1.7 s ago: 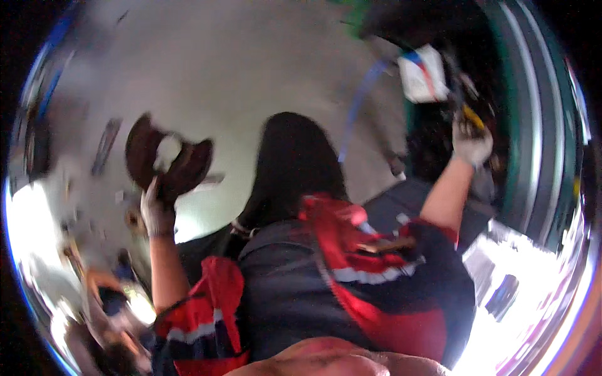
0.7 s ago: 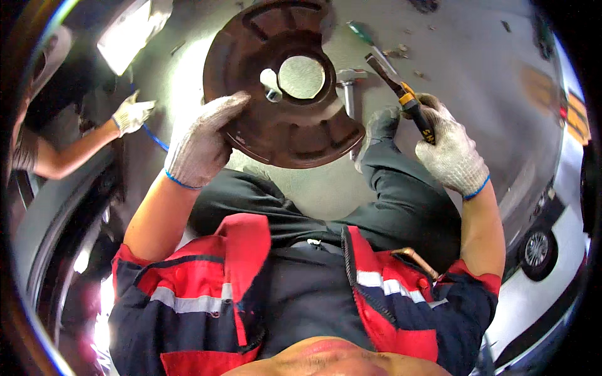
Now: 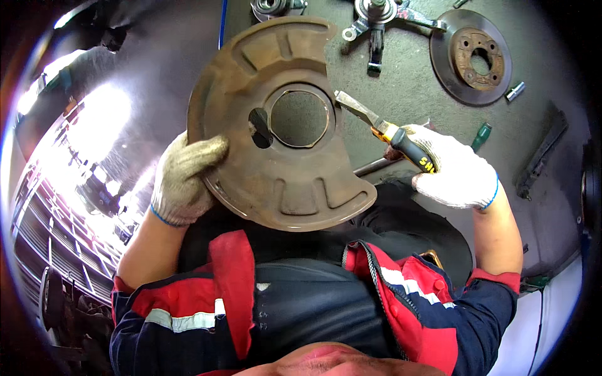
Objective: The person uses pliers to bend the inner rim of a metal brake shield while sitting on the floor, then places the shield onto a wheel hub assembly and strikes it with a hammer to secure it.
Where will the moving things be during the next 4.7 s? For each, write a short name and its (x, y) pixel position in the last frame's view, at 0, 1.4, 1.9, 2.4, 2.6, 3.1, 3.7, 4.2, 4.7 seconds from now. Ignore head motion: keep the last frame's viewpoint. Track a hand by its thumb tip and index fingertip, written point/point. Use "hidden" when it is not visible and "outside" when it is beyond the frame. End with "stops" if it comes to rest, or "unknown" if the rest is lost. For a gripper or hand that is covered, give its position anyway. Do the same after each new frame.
rusty metal brake dust shield: (271, 127) (309, 128) (326, 125) (327, 122) (331, 125) (421, 155) (430, 181) (424, 182) (411, 176)
yellow and black pliers: (386, 131) (389, 142) (389, 136) (382, 127) (370, 126) (403, 133) hidden hidden (390, 140)
left hand: (217, 135)/(237, 117) (298, 186)/(303, 172) (314, 198)/(317, 175) (315, 193)/(321, 161) (318, 188)/(323, 148) (340, 196)/(336, 123) (343, 167)/(335, 165) (334, 169)/(326, 161) (318, 161)/(328, 143)
right hand: (421, 179)/(396, 149) (417, 179)/(419, 158) (409, 173)/(416, 158) (402, 160)/(405, 147) (391, 160)/(393, 146) (409, 165)/(406, 139) unknown

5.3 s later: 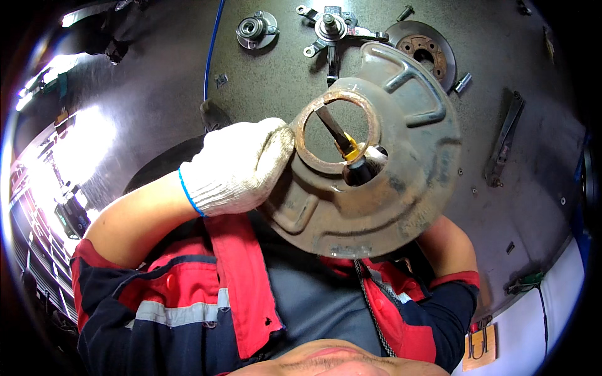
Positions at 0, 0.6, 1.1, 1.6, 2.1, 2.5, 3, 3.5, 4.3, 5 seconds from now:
rusty metal brake dust shield: (372, 162) (367, 165) (364, 171) (366, 181) (357, 190) (359, 190) (360, 174) (358, 194) (360, 178) (363, 171)
yellow and black pliers: (349, 148) (345, 151) (342, 157) (346, 161) (342, 172) (339, 176) (342, 161) (341, 181) (350, 161) (350, 156)
left hand: (277, 154)/(279, 142) (271, 156)/(288, 133) (262, 157)/(268, 142) (270, 157)/(280, 142) (281, 149)/(278, 147) (275, 147)/(274, 142) (273, 151)/(287, 132) (277, 157)/(283, 144) (275, 155)/(286, 138) (273, 159)/(286, 134)
right hand: (356, 200)/(348, 162) (361, 207)/(351, 170) (352, 212)/(343, 174) (368, 212)/(356, 173) (362, 220)/(352, 182) (361, 227)/(351, 189) (362, 222)/(349, 183) (372, 229)/(360, 187) (368, 223)/(352, 179) (356, 215)/(344, 176)

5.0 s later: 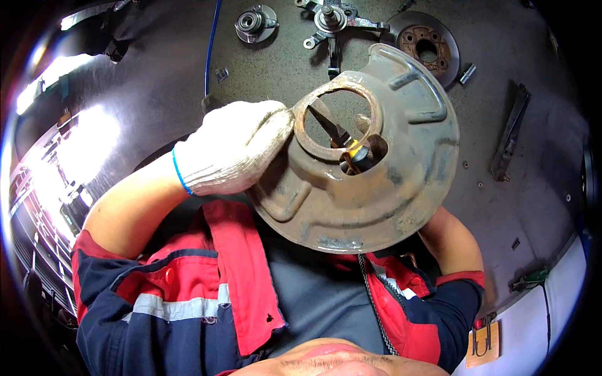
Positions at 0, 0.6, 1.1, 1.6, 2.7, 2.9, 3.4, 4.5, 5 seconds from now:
rusty metal brake dust shield: (362, 162) (358, 170) (346, 149) (296, 164) (280, 86) (318, 64) (370, 105) (312, 84) (324, 88)
yellow and black pliers: (351, 148) (345, 160) (317, 121) (381, 114) (377, 113) (416, 112) (469, 112) (369, 128) (359, 133)
left hand: (270, 150)/(283, 125) (273, 150)/(269, 142) (285, 126)/(281, 131) (258, 147)/(237, 152) (246, 127)/(243, 146) (241, 80)/(256, 112) (270, 124)/(286, 164) (285, 126)/(292, 110) (301, 146)/(305, 130)
right hand: (357, 208)/(344, 168) (350, 199)/(341, 163) (356, 188)/(347, 158) (377, 139)/(384, 142) (388, 141)/(388, 118) (414, 140)/(423, 119) (435, 164)/(443, 140) (404, 162)/(399, 140) (395, 163)/(392, 148)

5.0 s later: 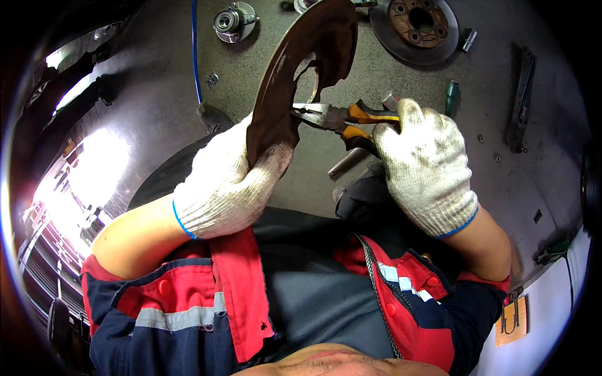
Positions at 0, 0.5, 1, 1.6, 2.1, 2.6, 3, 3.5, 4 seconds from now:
rusty metal brake dust shield: (296, 80) (298, 81) (302, 81) (306, 83) (307, 85) (317, 72) (345, 121) (289, 93) (299, 88)
yellow and black pliers: (350, 122) (345, 123) (351, 123) (450, 96) (447, 101) (468, 79) (458, 55) (422, 127) (375, 141)
left hand: (280, 150)/(285, 130) (282, 153)/(285, 132) (275, 156)/(282, 131) (209, 113)/(238, 88) (207, 116)/(236, 88) (242, 135)/(262, 100) (243, 204)/(278, 138) (259, 151)/(268, 121) (273, 153)/(291, 113)
right hand: (395, 151)/(390, 134) (387, 153)/(380, 132) (396, 153)/(389, 133) (468, 138)/(467, 102) (473, 139)/(469, 105) (458, 109)/(447, 93) (440, 119)/(426, 94) (425, 196)/(416, 150) (395, 203)/(375, 180)

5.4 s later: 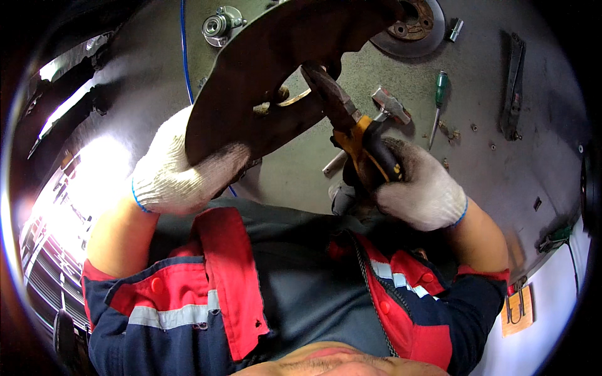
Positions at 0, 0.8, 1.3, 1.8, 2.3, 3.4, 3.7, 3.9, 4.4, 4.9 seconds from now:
rusty metal brake dust shield: (280, 75) (287, 76) (285, 80) (301, 91) (294, 87) (300, 96) (291, 92) (293, 94) (291, 95) (308, 74)
yellow and black pliers: (356, 133) (352, 130) (346, 131) (348, 132) (350, 131) (333, 143) (340, 140) (336, 139) (338, 143) (364, 134)
left hand: (241, 161)/(264, 113) (246, 156)/(262, 112) (249, 150)/(268, 104) (252, 156)/(275, 92) (248, 152)/(274, 91) (264, 152)/(282, 93) (258, 151)/(280, 102) (263, 148)/(281, 113) (266, 150)/(280, 120) (259, 142)/(266, 129)
right hand: (373, 201)/(358, 177) (366, 197)/(346, 168) (364, 197)/(351, 172) (368, 171)/(362, 142) (369, 177)/(355, 152) (351, 191)/(347, 157) (362, 183)/(349, 138) (358, 186)/(353, 155) (358, 183)/(351, 142) (377, 194)/(361, 154)

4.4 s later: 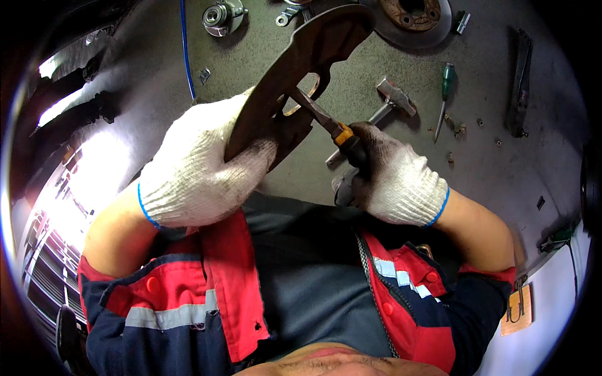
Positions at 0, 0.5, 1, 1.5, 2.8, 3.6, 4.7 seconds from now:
rusty metal brake dust shield: (292, 85) (309, 63) (308, 71) (304, 62) (311, 75) (299, 80) (279, 87)
yellow and black pliers: (341, 134) (368, 126) (366, 138) (361, 129) (348, 129) (343, 130) (341, 127)
left hand: (265, 142)/(280, 110) (258, 134)/(266, 120) (254, 145)/(273, 98) (246, 141)/(262, 116) (261, 131)/(276, 108) (256, 145)/(266, 113) (225, 128)/(242, 104)
right hand: (361, 176)/(354, 134) (380, 189)/(365, 146) (380, 199)/(368, 172) (365, 175)/(358, 150) (366, 188)/(359, 134) (359, 182)/(353, 132) (366, 191)/(349, 137)

